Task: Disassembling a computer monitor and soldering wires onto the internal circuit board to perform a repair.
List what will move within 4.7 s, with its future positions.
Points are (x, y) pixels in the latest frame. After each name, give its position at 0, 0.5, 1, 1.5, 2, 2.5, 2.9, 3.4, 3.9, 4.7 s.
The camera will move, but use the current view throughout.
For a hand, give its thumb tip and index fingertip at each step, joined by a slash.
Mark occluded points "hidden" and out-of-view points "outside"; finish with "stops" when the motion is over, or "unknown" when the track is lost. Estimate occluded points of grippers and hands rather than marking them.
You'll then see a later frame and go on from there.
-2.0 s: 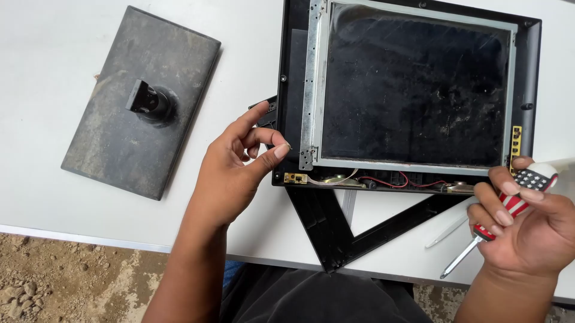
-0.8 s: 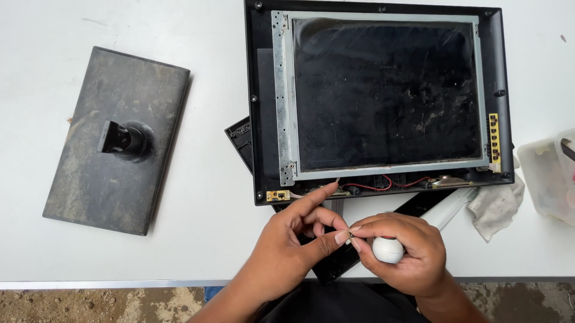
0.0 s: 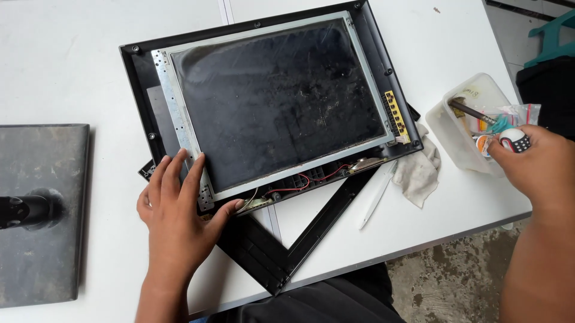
stars-and-stripes screwdriver: (514, 141) (505, 139) (511, 136) (520, 141) (409, 170) (441, 136) (421, 131) (418, 134) (429, 141) (408, 140)
left hand: (238, 204)/(203, 159) (233, 200)/(194, 154) (230, 201)/(200, 158) (231, 202)/(191, 153) (225, 203)/(191, 150) (233, 196)/(194, 170) (233, 195)/(198, 172) (197, 171)/(177, 160) (191, 82)/(175, 108) (175, 87)/(179, 112)
right hand: (493, 141)/(503, 148) (483, 140)/(497, 140) (490, 139)/(501, 134) (494, 145)/(502, 148) (380, 166)/(386, 157) (343, 161)/(349, 134) (347, 148)/(350, 143) (351, 151)/(361, 147) (340, 152)/(367, 142) (368, 105)/(371, 110)

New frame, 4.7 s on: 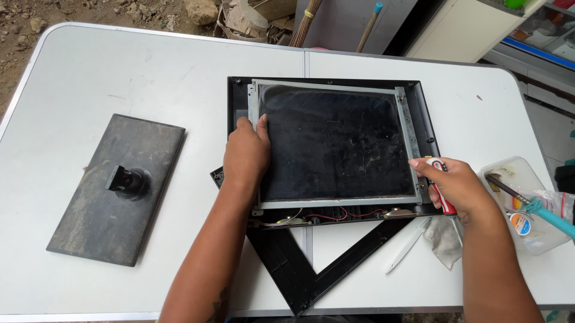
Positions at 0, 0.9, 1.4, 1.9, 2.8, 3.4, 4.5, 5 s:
stars-and-stripes screwdriver: (445, 199) (428, 205) (463, 191) (444, 172) (431, 169) (423, 169) (430, 166) (436, 169)
metal-framed LCD panel: (334, 144) (331, 139) (329, 120) (321, 111) (314, 105) (315, 101) (325, 101) (337, 100)
left hand: (262, 116)/(255, 135) (255, 109)/(257, 129) (241, 89)/(239, 111) (238, 77)/(226, 96) (250, 81)/(231, 89) (257, 66)/(234, 49) (259, 79)/(245, 52) (266, 74)/(261, 54)
right hand: (413, 162)/(413, 167) (418, 169)/(414, 161) (437, 148)/(425, 139) (423, 132)/(412, 126) (412, 130)/(405, 121) (422, 132)/(416, 120) (411, 127)/(416, 129) (425, 130)/(427, 128)

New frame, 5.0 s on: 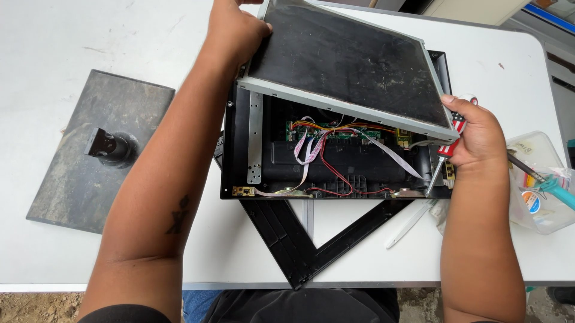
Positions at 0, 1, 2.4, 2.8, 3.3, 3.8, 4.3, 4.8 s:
stars-and-stripes screwdriver: (449, 144) (441, 144) (446, 144) (446, 149) (456, 141) (442, 145) (442, 143) (463, 137)
metal-framed LCD panel: (346, 63) (337, 82) (337, 61) (337, 67) (338, 68) (335, 71) (338, 71) (342, 77)
left hand: (266, 29)/(261, 4) (267, 77)/(258, 36) (318, 102)/(314, 76) (301, 100)/(310, 80) (307, 102)/(306, 82) (307, 102)/(304, 83) (297, 104)/(305, 86) (302, 109)/(308, 92)
right hand: (443, 100)/(444, 98) (424, 113)/(426, 99) (453, 112)/(445, 95) (459, 119)/(455, 108) (464, 116)/(489, 97) (449, 120)/(473, 101) (447, 119)/(469, 98) (484, 110)/(498, 105)

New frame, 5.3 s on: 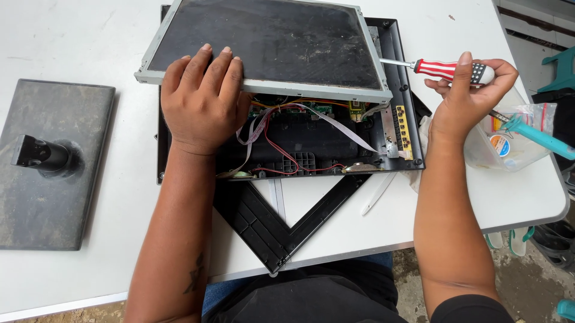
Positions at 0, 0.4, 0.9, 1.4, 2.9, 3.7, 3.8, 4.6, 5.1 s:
stars-and-stripes screwdriver: (438, 69) (421, 66) (393, 82) (392, 83) (406, 96) stops
teal soldering iron: (519, 126) (519, 126) (519, 126) (519, 126) (519, 132) (553, 138) (568, 138) (523, 146) (523, 148)
black monitor back casing: (286, 108) (286, 108) (286, 108) (286, 108) (286, 108) (286, 108) (286, 108) (283, 111) (279, 124)
left hand: (233, 81)/(236, 62) (232, 83)/(235, 63) (227, 82)/(233, 63) (232, 82)/(234, 62) (232, 85)/(236, 70) (229, 85)/(231, 66) (225, 75)/(233, 62) (236, 50)/(222, 66) (224, 76)/(225, 77)
right hand: (469, 57)/(482, 66) (428, 68)/(454, 70) (402, 106)/(397, 75) (400, 107)/(397, 72) (517, 149)/(562, 125) (566, 156)/(574, 151) outside (528, 160)/(538, 147) (527, 163)/(537, 154)

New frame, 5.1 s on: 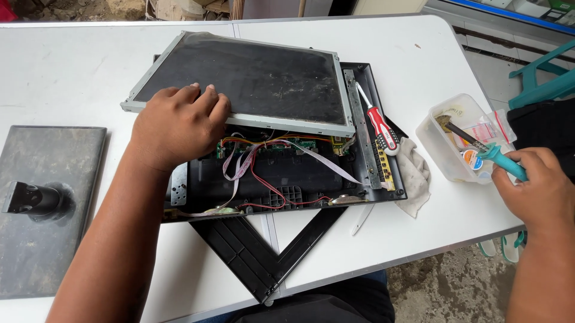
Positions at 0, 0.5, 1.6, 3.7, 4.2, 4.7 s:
metal-framed LCD panel: (249, 83) (235, 94) (242, 100) stops
left hand: (213, 105)/(215, 106) (194, 127)/(202, 123) (200, 134)/(215, 130) (217, 167)/(227, 139) (256, 169)/(269, 150) (447, 155)/(440, 143)
right hand: (500, 168)/(508, 159) (500, 171)/(507, 164) (485, 166)/(492, 152) unknown

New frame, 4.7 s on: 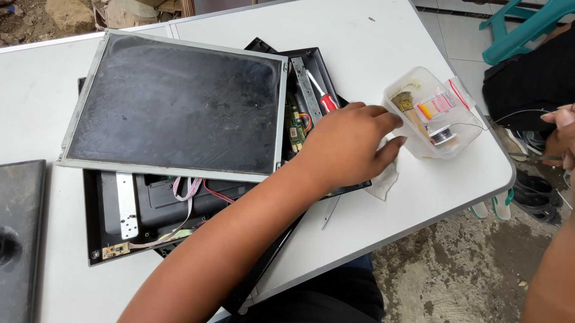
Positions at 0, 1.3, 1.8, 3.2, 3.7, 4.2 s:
teal soldering iron: hidden (571, 147) (453, 216) (516, 223) (476, 175) (458, 160)
solder wire spool: (442, 136) (407, 84) (401, 95) (405, 207) (394, 212) (393, 228)
left hand: (400, 142)/(395, 129) (403, 86)/(408, 91) (426, 93)/(390, 116) (432, 210)/(418, 210) (410, 227)/(400, 200) (407, 226)/(388, 207)
right hand: (556, 107)/(542, 120) (541, 138)/(548, 140) (436, 211)/(433, 204) (456, 197)/(463, 197) (436, 181)/(443, 180) (430, 178)/(436, 182)

